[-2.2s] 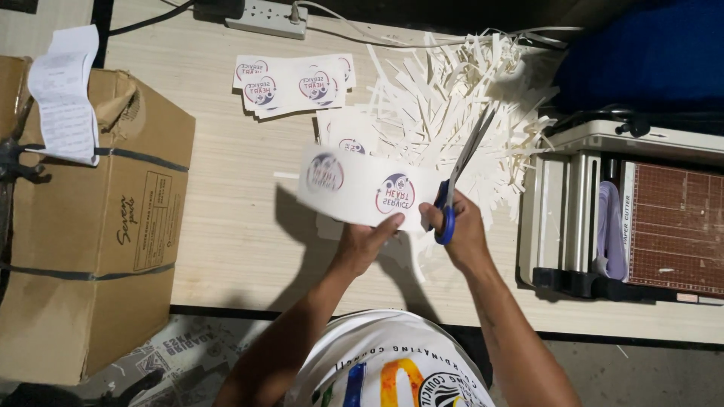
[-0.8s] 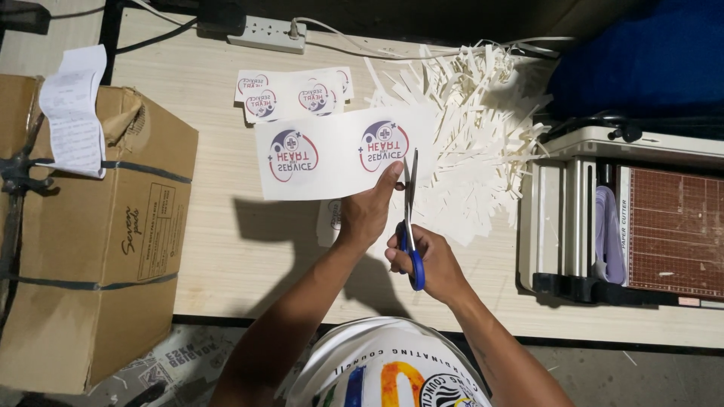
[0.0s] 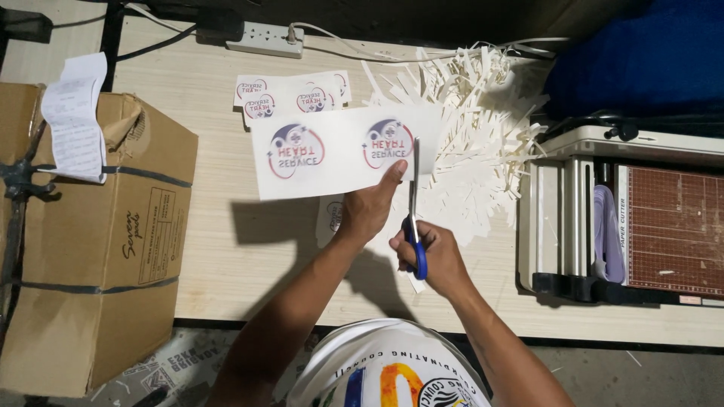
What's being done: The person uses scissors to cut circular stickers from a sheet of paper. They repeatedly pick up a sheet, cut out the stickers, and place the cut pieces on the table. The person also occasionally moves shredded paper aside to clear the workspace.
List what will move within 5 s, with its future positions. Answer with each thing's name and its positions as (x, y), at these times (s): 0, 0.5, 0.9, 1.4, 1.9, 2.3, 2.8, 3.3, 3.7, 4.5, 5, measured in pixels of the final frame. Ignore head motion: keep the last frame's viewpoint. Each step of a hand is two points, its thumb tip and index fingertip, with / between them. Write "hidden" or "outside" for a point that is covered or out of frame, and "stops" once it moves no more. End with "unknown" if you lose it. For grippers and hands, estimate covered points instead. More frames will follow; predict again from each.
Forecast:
blue-handled scissors: (413, 213) (421, 192) (422, 190) (469, 178) (436, 195) (411, 219) (413, 217) (418, 207) (419, 201) (429, 193) (430, 188)
white sheet with two heart logos: (339, 150) (348, 154) (351, 154) (401, 160) (383, 126) (372, 109) (377, 112) (389, 118) (387, 122) (396, 141) (397, 143)
left hand: (402, 164)/(398, 164) (413, 170)/(405, 167) (413, 171)/(407, 165) (395, 215)/(396, 205) (391, 172)/(386, 163) (383, 155)/(380, 145) (387, 155)/(385, 147) (396, 167)/(389, 154) (396, 170)/(391, 159) (402, 183)/(395, 174) (403, 186)/(397, 176)
right hand: (392, 240)/(397, 245) (397, 218)/(402, 226) (398, 217)/(406, 228) (434, 199)/(436, 197) (410, 220)/(412, 217) (392, 249)/(396, 246) (395, 244)/(398, 251) (396, 234)/(403, 242) (396, 229)/(402, 238) (403, 217)/(406, 224) (401, 210)/(409, 225)

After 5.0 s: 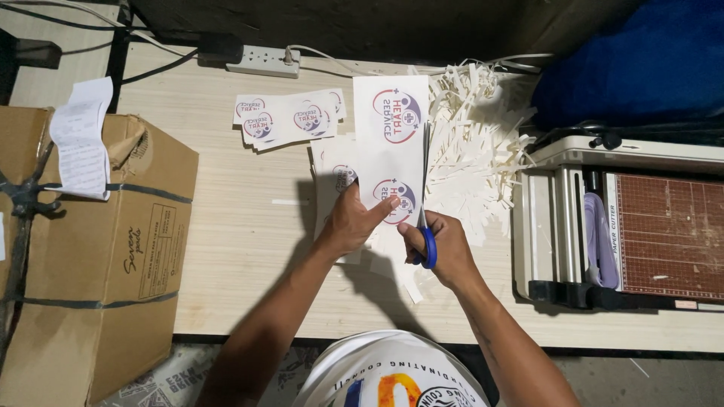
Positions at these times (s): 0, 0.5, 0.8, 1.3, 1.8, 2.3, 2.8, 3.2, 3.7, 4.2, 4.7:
blue-handled scissors: (425, 201) (433, 188) (434, 185) (433, 184) (460, 173) (494, 169) (431, 198) (405, 231) (406, 227) (408, 224) (417, 212)
white sheet with two heart logos: (393, 158) (402, 162) (403, 165) (404, 167) (411, 187) (398, 188) (343, 181) (330, 170) (334, 173) (337, 173) (348, 177)
left hand: (399, 199)/(394, 190) (403, 210)/(399, 196) (405, 212)/(402, 200) (403, 215)/(397, 203) (398, 225)/(396, 207) (313, 167)/(343, 153) (397, 193)/(390, 186) (384, 170)/(381, 165) (389, 176)/(385, 169) (390, 176)/(388, 171) (401, 189)/(399, 185)
right hand: (398, 223)/(406, 237) (406, 211)/(404, 215) (408, 206)/(404, 208) (406, 206)/(405, 210) (433, 191)/(435, 194) (457, 187)/(462, 193) (403, 222)/(404, 220) (384, 260)/(390, 257) (386, 255)/(392, 261) (388, 252)/(395, 261) (393, 237)/(400, 245)

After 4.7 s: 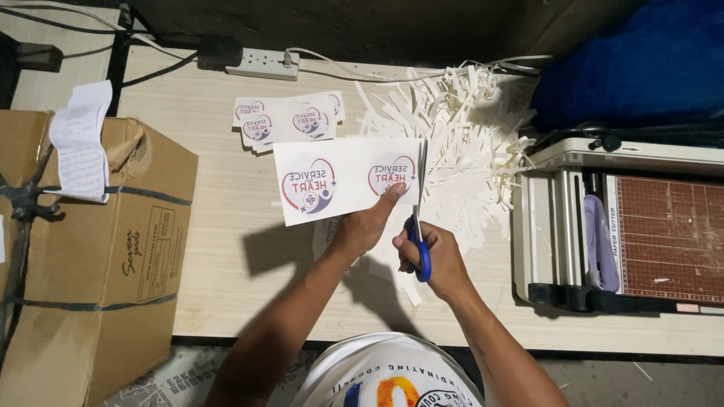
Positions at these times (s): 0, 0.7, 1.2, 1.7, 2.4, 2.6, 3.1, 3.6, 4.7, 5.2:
blue-handled scissors: (419, 213) (451, 203) (464, 190) (408, 234) (410, 227) (411, 226) (417, 215) (420, 210) (435, 192) (437, 184)
white sheet with two heart logos: (348, 179) (360, 170) (409, 156) (369, 119) (380, 116) (385, 122) (395, 134) (399, 141) (407, 161) (408, 166)
left hand: (402, 190)/(400, 186) (392, 205)/(393, 200) (413, 212)/(405, 185) (379, 170)/(373, 147) (386, 172)/(382, 149) (389, 174)/(382, 149) (397, 186)/(390, 161) (397, 193)/(390, 165) (404, 213)/(401, 190) (407, 218)/(402, 189)
right hand: (394, 238)/(401, 246) (427, 220)/(421, 217) (427, 210)/(434, 213) (388, 265)/(393, 262) (391, 255)/(398, 263) (390, 255)/(396, 263) (395, 243)/(402, 252) (396, 239)/(401, 246) (408, 213)/(405, 216) (409, 205)/(407, 207)

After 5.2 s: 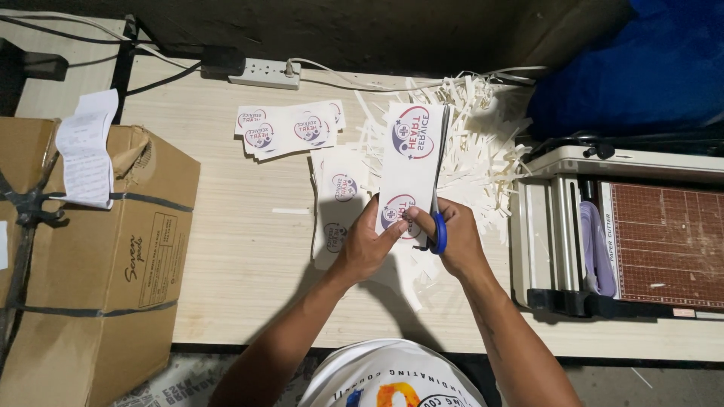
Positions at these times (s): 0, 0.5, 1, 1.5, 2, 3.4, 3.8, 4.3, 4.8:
blue-handled scissors: (437, 190) (439, 195) (459, 196) (442, 205) (442, 229) (333, 214) stops
white sheet with two heart logos: (408, 172) (396, 171) (385, 213) (321, 164) (291, 139) (292, 145) stops
pile of white paper trimmings: (455, 157) (455, 157) (455, 157) (455, 157) (455, 157) (438, 161) (442, 155) (441, 150) (448, 148)
left hand: (408, 223)/(403, 194) (400, 216)/(394, 188) (351, 199)/(342, 189) (292, 180)/(293, 173) (269, 153)/(267, 151) (343, 222)/(353, 211) stops
right hand: (409, 210)/(407, 213) (409, 226)/(413, 224) (434, 221)/(438, 218) (421, 223)/(426, 226) (423, 243)/(432, 250) (398, 263)/(399, 234) (391, 216)/(388, 198) (410, 206)/(403, 184) (424, 333)/(416, 310)

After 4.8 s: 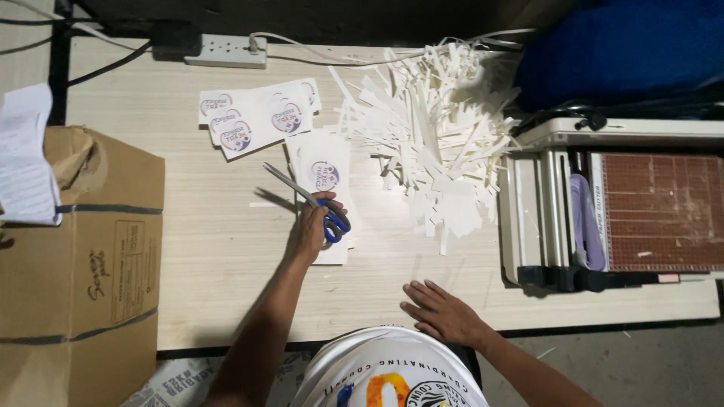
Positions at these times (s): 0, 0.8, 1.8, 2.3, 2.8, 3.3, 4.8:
blue-handled scissors: (312, 201) (317, 199) (316, 201) (316, 201) (312, 202) (311, 200) (403, 216)
pile of white paper trimmings: (427, 127) (427, 127) (427, 127) (434, 117) (432, 114) (432, 108) (430, 123)
left hand: (323, 209)/(333, 196) (326, 207)/(337, 194) (324, 207)/(336, 194) (323, 209)/(334, 196) (321, 208)/(332, 195) (322, 208)/(331, 195) (305, 201)/(286, 194)
right hand: (414, 317)/(404, 295) (461, 281)/(476, 256) (422, 259)/(426, 244) (421, 203)/(421, 194) (382, 183)/(375, 176) (397, 166)/(394, 142) (387, 241)/(400, 236)

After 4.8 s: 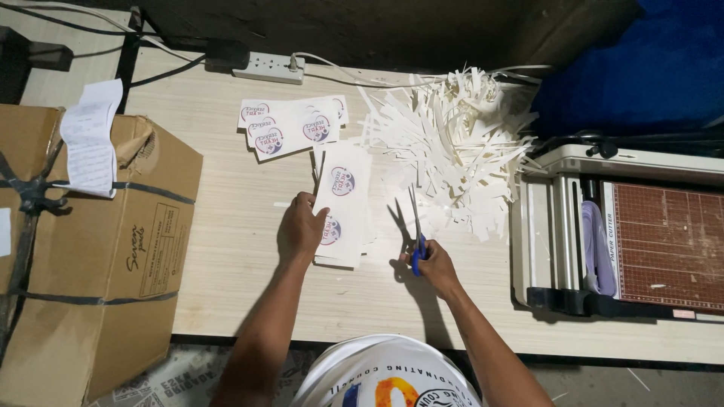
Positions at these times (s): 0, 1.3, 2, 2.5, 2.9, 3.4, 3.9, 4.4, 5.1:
blue-handled scissors: (419, 234) (431, 198) (392, 246) (395, 238) (398, 235) (411, 221) (414, 224) (444, 204) (398, 244)
white sheet with two heart logos: (340, 206) (341, 208) (322, 185) (328, 185) (332, 183) (348, 193) (348, 193) (401, 185) (361, 142)
left hand: (328, 210)/(311, 202) (373, 225)/(371, 218) (373, 195)/(367, 187) (378, 194)/(375, 189) (382, 195)/(377, 188) (397, 209)/(395, 202) (398, 210)/(393, 202) (397, 217)/(400, 197) (374, 183)/(364, 167)
right hand: (401, 256)/(414, 254) (405, 216)/(414, 211) (374, 277)/(382, 270) (377, 263)/(385, 265) (381, 258)/(391, 267) (389, 247)/(397, 254) (393, 246)/(402, 254) (414, 226)/(415, 220) (379, 275)/(387, 272)

